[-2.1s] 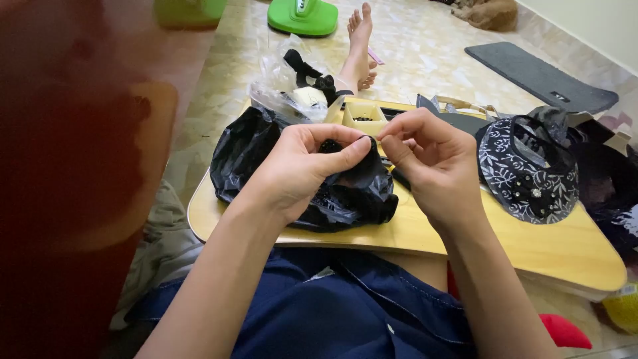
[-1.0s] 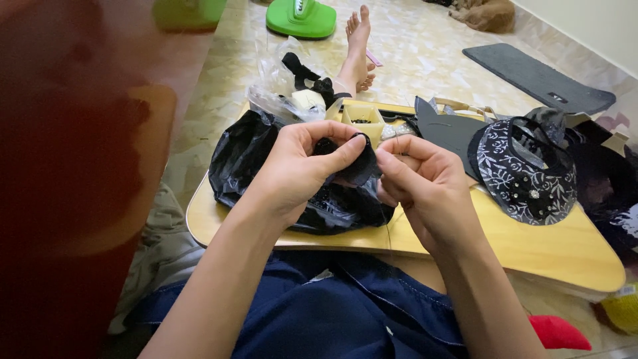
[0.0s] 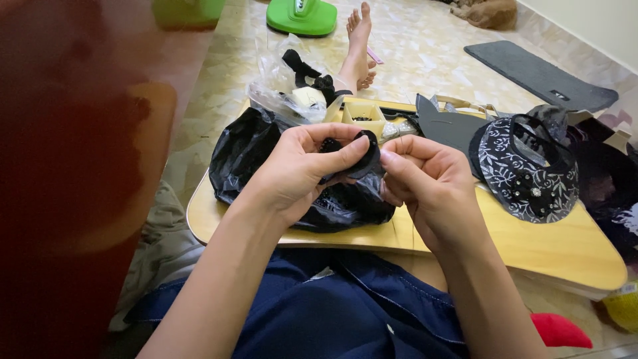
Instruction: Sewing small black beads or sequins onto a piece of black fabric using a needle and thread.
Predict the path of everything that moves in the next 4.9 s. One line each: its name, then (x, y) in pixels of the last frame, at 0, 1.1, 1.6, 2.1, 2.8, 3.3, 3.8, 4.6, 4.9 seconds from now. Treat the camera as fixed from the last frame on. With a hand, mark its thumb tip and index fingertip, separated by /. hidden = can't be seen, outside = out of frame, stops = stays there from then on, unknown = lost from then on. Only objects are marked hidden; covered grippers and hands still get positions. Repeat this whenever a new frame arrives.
black beaded fabric flower: (359, 160) (356, 167) (357, 168) (357, 169) (357, 173) (356, 174) (355, 172) (356, 176) (358, 177)
left hand: (361, 149)/(366, 139) (367, 157)/(369, 152) (367, 160)/(369, 155) (366, 162)/(369, 155) (368, 163)/(372, 159) (366, 167)/(371, 162) (365, 161)/(371, 158) (366, 170)/(371, 163) (368, 169)/(374, 163)
right hand: (389, 157)/(384, 159) (386, 155)/(378, 152) (384, 157)/(380, 149) (380, 161)/(378, 153) (379, 166)/(383, 154) (379, 166)/(383, 153) (382, 164)/(384, 154) (380, 171)/(383, 158) (382, 175)/(384, 162)

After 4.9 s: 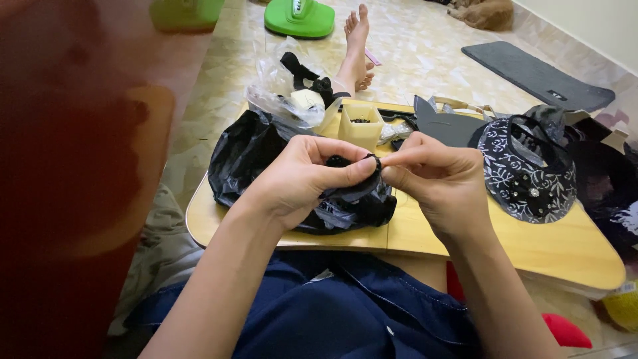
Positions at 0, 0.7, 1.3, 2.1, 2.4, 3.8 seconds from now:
black beaded fabric flower: (358, 177) (364, 180) (348, 181) (279, 143) (319, 154) (330, 186)
sewing needle with black thread: (381, 165) (388, 170) (377, 153) (523, 134) (447, 155) (363, 175)
left hand: (368, 170)/(373, 164) (373, 174)/(378, 168) (361, 184)/(354, 180) (293, 136)/(294, 136) (327, 131)/(338, 140) (345, 174)/(346, 179)
right hand: (381, 175)/(384, 163) (391, 177)/(395, 170) (387, 155)/(388, 157) (523, 131)/(507, 145) (450, 154)/(445, 160) (371, 165)/(372, 167)

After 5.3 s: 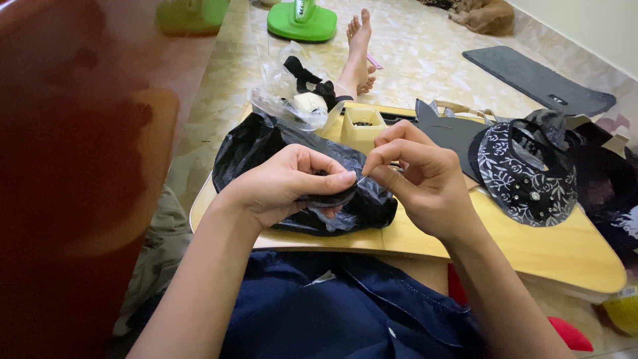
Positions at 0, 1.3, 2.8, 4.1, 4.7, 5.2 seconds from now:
black beaded fabric flower: (333, 193) (333, 192) (325, 199) (315, 135) (354, 158) (353, 169)
sewing needle with black thread: (361, 179) (362, 177) (340, 194) (392, 141) (369, 147) (366, 157)
left hand: (347, 181)/(343, 193) (350, 180)/(348, 190) (341, 192)/(342, 199) (305, 127)/(308, 122) (361, 156)/(347, 128) (354, 152)/(354, 148)
right hand: (368, 174)/(369, 177) (371, 187)/(359, 169) (354, 202)/(349, 206) (397, 144)/(391, 137) (374, 144)/(364, 155) (371, 161)/(362, 167)

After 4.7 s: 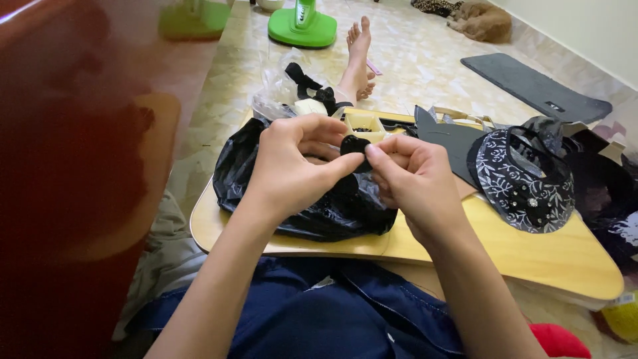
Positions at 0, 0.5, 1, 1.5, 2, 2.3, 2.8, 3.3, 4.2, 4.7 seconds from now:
black beaded fabric flower: (352, 160) (350, 170) (346, 171) (346, 171) (331, 163) (285, 151) (250, 147) (269, 148) (277, 154) (285, 152)
sewing needle with black thread: (367, 149) (363, 158) (372, 165) (368, 162) (379, 159) (434, 163) (480, 157) (504, 158) (486, 155) (491, 150)
left hand: (358, 157)/(344, 130) (351, 154)/(352, 149) (344, 154)/(344, 154) (345, 155)/(344, 152) (333, 145)/(332, 144) (280, 133)/(278, 127) (241, 129)/(237, 128) (265, 136)/(260, 133) (268, 136)/(269, 130) (282, 134)/(280, 129)
right hand: (371, 146)/(362, 157) (368, 162)/(359, 168) (376, 163)/(375, 177) (371, 163)/(370, 175) (380, 156)/(379, 171) (440, 162)/(441, 171) (487, 155)/(482, 167) (510, 152)/(516, 171) (495, 148)/(486, 167) (492, 147)/(486, 160)

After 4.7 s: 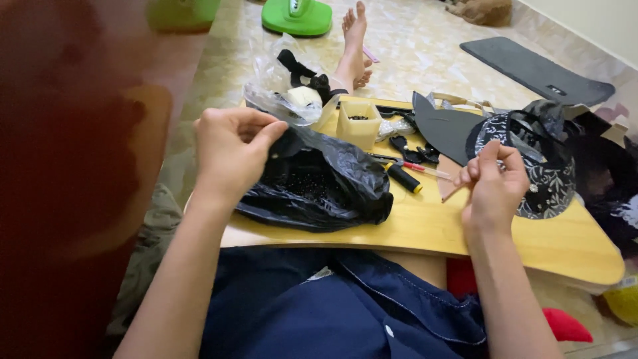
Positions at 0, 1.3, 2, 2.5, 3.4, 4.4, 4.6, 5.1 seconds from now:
black beaded fabric flower: (282, 147) (255, 140) (279, 139) (280, 143) (265, 142) (261, 149) (262, 149) (272, 155)
sewing needle with black thread: (492, 144) (472, 156) (473, 161) (472, 160) (478, 164) stops
left hand: (279, 128)/(277, 123) (258, 117)/(255, 116) (290, 143)/(268, 114) (292, 145)/(277, 127) (259, 117)/(268, 126) (261, 128)/(263, 134) (263, 127)/(263, 133) (234, 101)/(276, 130)
right hand: (494, 141)/(488, 154) (472, 152)/(471, 167) (475, 158)/(472, 172) (473, 158)/(472, 171) (478, 164)/(477, 177) stops

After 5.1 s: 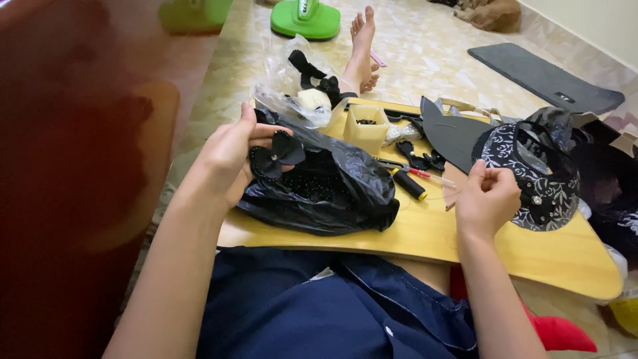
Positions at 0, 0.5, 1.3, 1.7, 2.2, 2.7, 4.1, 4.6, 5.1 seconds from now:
black beaded fabric flower: (276, 155) (279, 158) (280, 159) (280, 161) (279, 163) (278, 163) (261, 164) (260, 163) (259, 156)
sewing needle with black thread: (482, 165) (480, 163) (480, 164) (480, 164) (480, 163) (480, 163) (472, 166) (468, 169) (465, 167)
left hand: (239, 101)/(281, 130) (240, 102)/(287, 135) (276, 119)/(288, 138) (289, 134)/(290, 142) (289, 134)/(291, 140) (284, 135)/(286, 144) (264, 130)/(268, 147) (259, 128)/(266, 146) (269, 133)/(261, 140)
right hand: (483, 164)/(481, 176) (481, 163)/(478, 174) (481, 163)/(476, 176) (481, 162)/(476, 174) (480, 163)/(477, 175) (481, 163)/(476, 175) (469, 165)/(471, 180) (465, 167)/(466, 181) (465, 165)/(465, 180)

